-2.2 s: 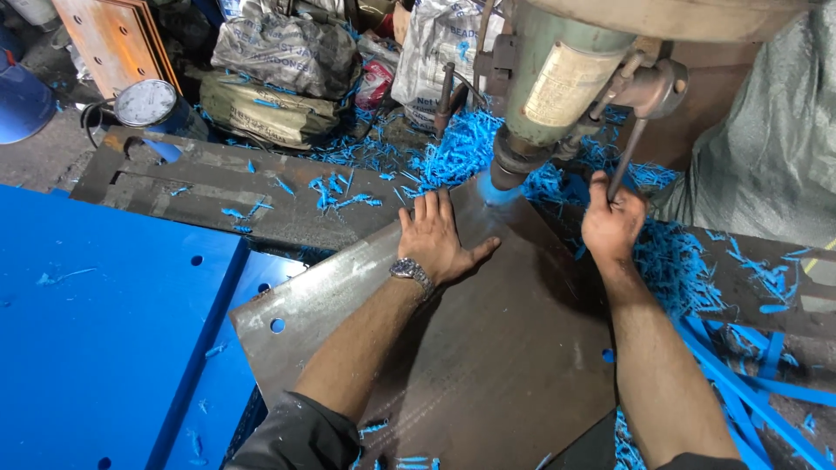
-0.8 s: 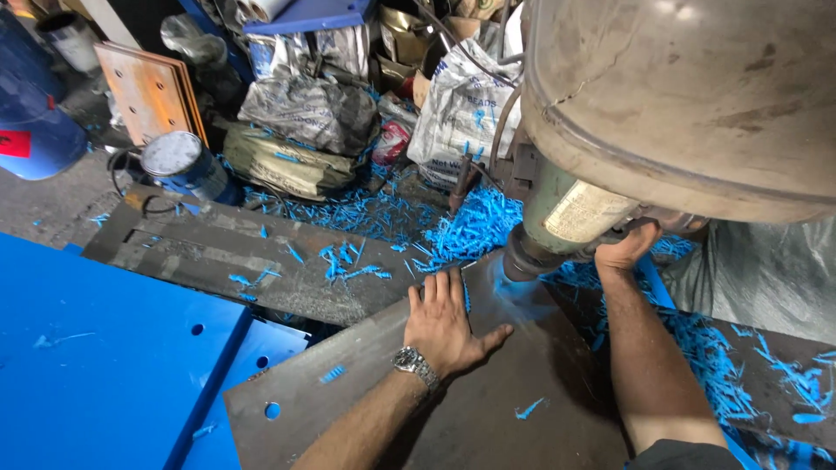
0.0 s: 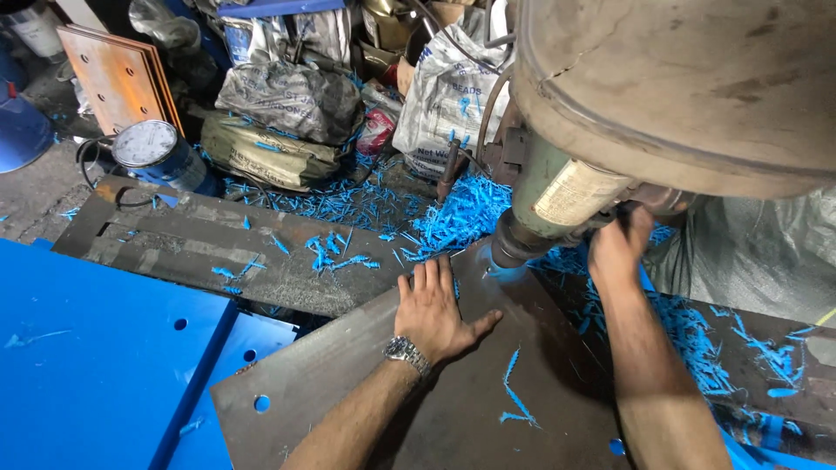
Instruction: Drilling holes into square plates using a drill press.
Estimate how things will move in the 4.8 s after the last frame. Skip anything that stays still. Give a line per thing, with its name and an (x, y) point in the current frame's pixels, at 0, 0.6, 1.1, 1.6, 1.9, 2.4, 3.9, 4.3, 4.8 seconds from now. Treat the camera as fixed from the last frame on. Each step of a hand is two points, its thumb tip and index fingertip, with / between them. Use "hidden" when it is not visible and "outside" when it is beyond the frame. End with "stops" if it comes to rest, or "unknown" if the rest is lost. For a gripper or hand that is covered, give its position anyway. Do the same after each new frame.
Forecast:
square metal template plate with corner holes: (444, 415) (440, 430) (435, 430) (434, 432) (443, 435) stops
drill press feed handle: (643, 209) (707, 165) (702, 169) (695, 173) (701, 179) (701, 161) (733, 202) (717, 177) (660, 267)
right hand: (604, 197)/(614, 174) outside/(794, 17) unknown

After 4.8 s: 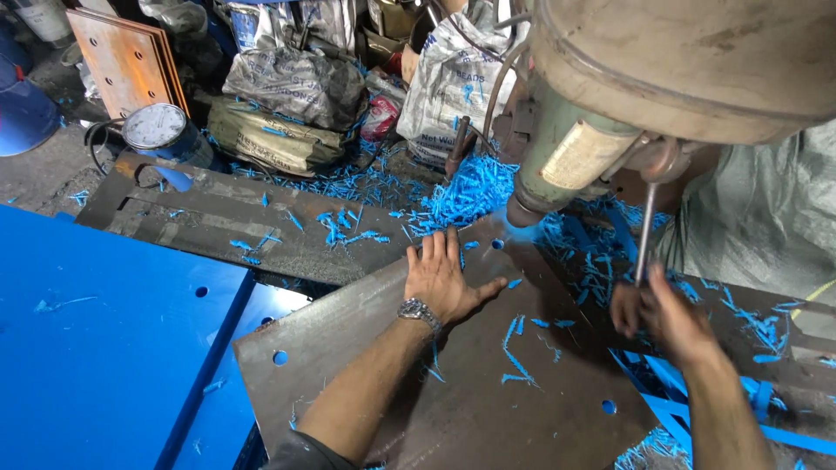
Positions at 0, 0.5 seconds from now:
left hand: (505, 286)/(446, 225) (432, 208)/(410, 176)
right hand: (657, 267)/(628, 313) (554, 436)/(561, 416)

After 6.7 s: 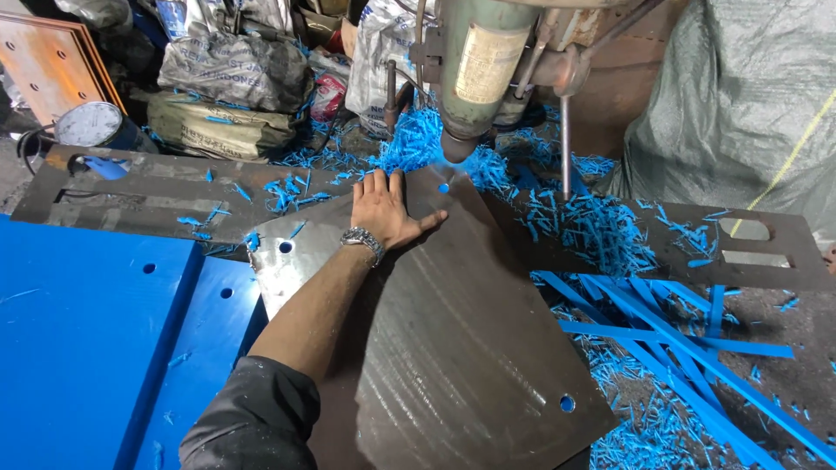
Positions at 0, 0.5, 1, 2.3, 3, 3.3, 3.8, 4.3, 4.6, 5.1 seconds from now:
square metal template plate with corner holes: (425, 329) (424, 322) (424, 330) (426, 333) (424, 328) (424, 323) (427, 317) (426, 308) stops

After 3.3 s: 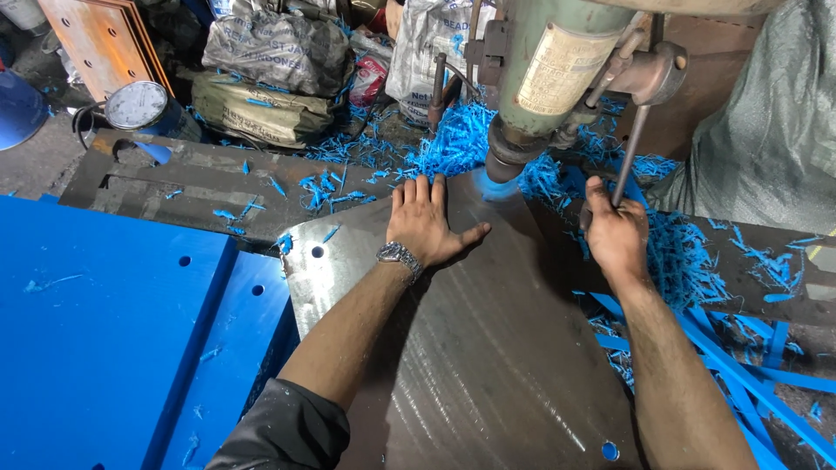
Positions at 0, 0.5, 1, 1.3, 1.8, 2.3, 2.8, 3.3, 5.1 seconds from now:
square metal template plate with corner holes: (457, 349) (461, 343) (461, 333) (459, 333) (458, 327) (458, 312) (460, 303) (462, 286) (470, 333)
drill press feed handle: (631, 154) (632, 155) (630, 155) (633, 147) (635, 137) (636, 137) (657, 128) hidden hidden
right hand: (592, 180)/(589, 226) (593, 180)/(591, 219) (594, 169)/(589, 203) (598, 158)/(586, 185) (601, 147)/(590, 164) (574, 139)/(599, 122) (575, 117)/(596, 95) (569, 99)/(583, 69) unknown

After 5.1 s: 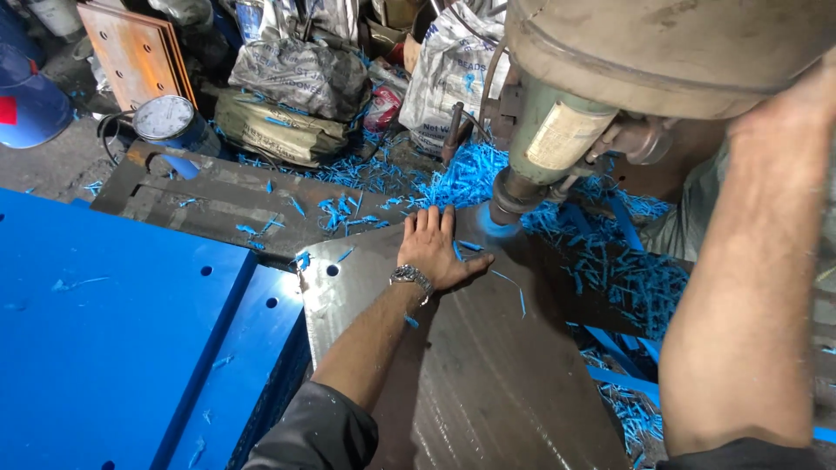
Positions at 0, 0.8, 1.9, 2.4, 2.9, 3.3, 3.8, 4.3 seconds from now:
square metal template plate with corner holes: (464, 363) (464, 360) (466, 357) (462, 354) (464, 354) (464, 356) (469, 386) (476, 371)
drill press feed handle: hidden (698, 126) (718, 121) (706, 135) (675, 191) (652, 201) stops
left hand: (492, 258)/(446, 200) (497, 261)/(446, 199) (501, 260)/(448, 196) (501, 258)/(448, 196) (507, 266)/(453, 203) (508, 258)/(454, 197) outside (366, 265)/(340, 243)

